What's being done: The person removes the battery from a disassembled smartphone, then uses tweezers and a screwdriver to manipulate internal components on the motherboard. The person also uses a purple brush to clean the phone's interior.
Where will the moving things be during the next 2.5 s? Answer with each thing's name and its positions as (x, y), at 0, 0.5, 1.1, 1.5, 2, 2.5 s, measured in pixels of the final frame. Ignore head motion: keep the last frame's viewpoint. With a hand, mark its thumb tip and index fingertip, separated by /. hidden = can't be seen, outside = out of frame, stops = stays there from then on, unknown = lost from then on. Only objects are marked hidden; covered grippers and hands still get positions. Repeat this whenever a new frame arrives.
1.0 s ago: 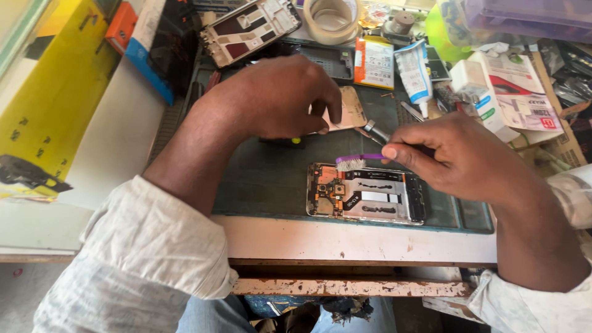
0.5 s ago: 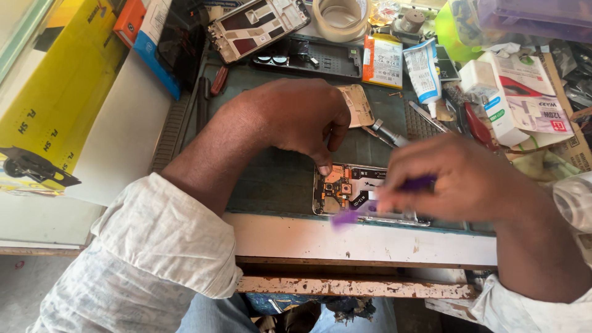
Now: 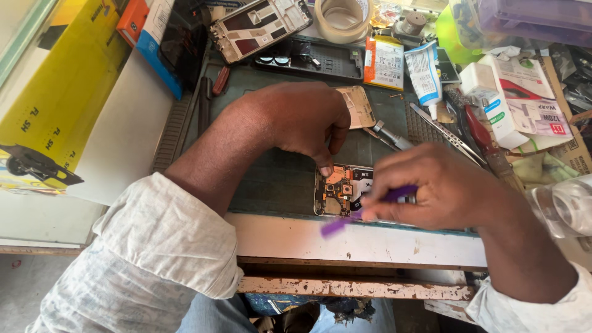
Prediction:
purple toothbrush: (368, 210) (362, 211) (372, 174) (378, 152) (380, 151) (374, 157)
left hand: (324, 175)/(325, 151) (322, 174)/(325, 153) (319, 158)/(321, 146) (315, 161)/(319, 145) stops
right hand: (374, 218)/(372, 208) (370, 221)/(374, 209) (371, 181)/(377, 174) (377, 159)/(386, 153) (377, 157)/(392, 150) (371, 165)/(390, 155)

